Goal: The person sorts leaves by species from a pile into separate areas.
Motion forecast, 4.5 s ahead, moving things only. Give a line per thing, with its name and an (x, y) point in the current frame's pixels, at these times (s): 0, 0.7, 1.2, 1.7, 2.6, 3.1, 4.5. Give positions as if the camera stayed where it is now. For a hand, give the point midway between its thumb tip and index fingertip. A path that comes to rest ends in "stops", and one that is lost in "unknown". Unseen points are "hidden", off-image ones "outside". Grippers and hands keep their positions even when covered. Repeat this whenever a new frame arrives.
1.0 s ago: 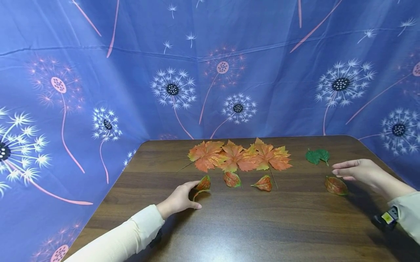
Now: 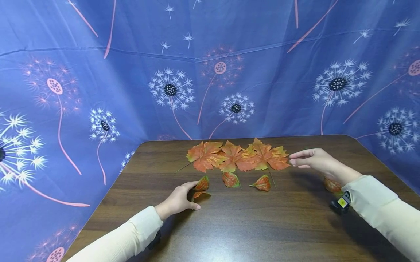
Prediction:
small orange-green oval leaf: (262, 183) (262, 183) (262, 183) (261, 186) (261, 185) (267, 181) (305, 172)
right hand: (296, 160) (278, 163) (268, 173) (268, 182) (269, 181) (275, 178) (313, 169)

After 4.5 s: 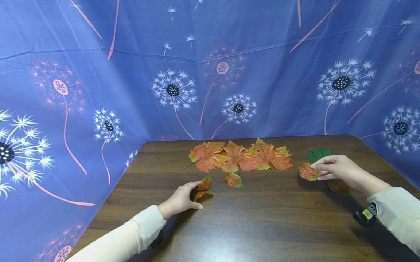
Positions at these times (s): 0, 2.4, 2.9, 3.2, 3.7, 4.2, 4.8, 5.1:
small orange-green oval leaf: (308, 172) (327, 185) stops

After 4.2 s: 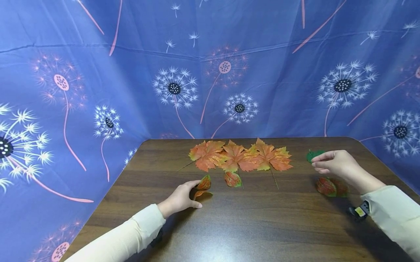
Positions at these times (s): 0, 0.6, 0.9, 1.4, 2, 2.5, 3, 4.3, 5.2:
small orange-green oval leaf: (233, 179) (233, 179) (233, 179) (233, 179) (233, 179) (233, 180) (231, 181) (254, 175) (284, 168)
right hand: (317, 164) (295, 158) (280, 160) (258, 165) (244, 171) (240, 178) (239, 180) (262, 175) (294, 167)

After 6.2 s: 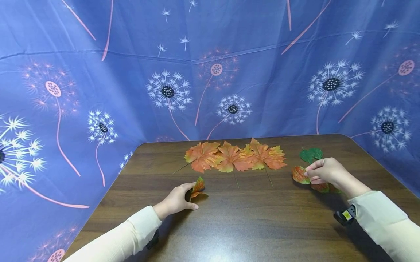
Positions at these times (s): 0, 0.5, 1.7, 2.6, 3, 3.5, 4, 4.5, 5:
small orange-green oval leaf: (301, 175) (305, 182) hidden (306, 183) stops
small orange-green oval leaf: (199, 196) (199, 196) (199, 196) (199, 196) (199, 196) (198, 194) (196, 200) (193, 208) (204, 208)
left hand: (201, 197) (201, 197) (201, 197) (201, 184) (200, 185) (198, 184) (198, 185) (197, 185) (198, 181)
right hand: (312, 176) (317, 183) (273, 171) (225, 178) (211, 185) (201, 192) (199, 197) (200, 205) (210, 207)

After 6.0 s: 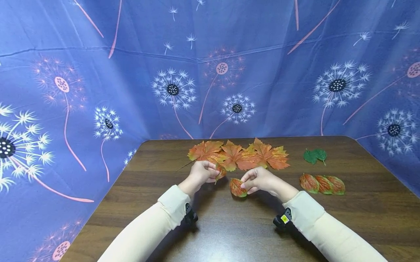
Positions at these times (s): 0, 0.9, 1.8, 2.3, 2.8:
small orange-green oval leaf: (219, 172) (260, 178) (295, 194) (317, 208) (316, 206)
small orange-green oval leaf: (238, 188) (284, 182) (322, 193) (337, 201) (337, 204)
left hand: (223, 172) (263, 179) (299, 197) (321, 211) (321, 209)
right hand: (246, 187) (293, 182) (334, 193) (349, 202) (350, 206)

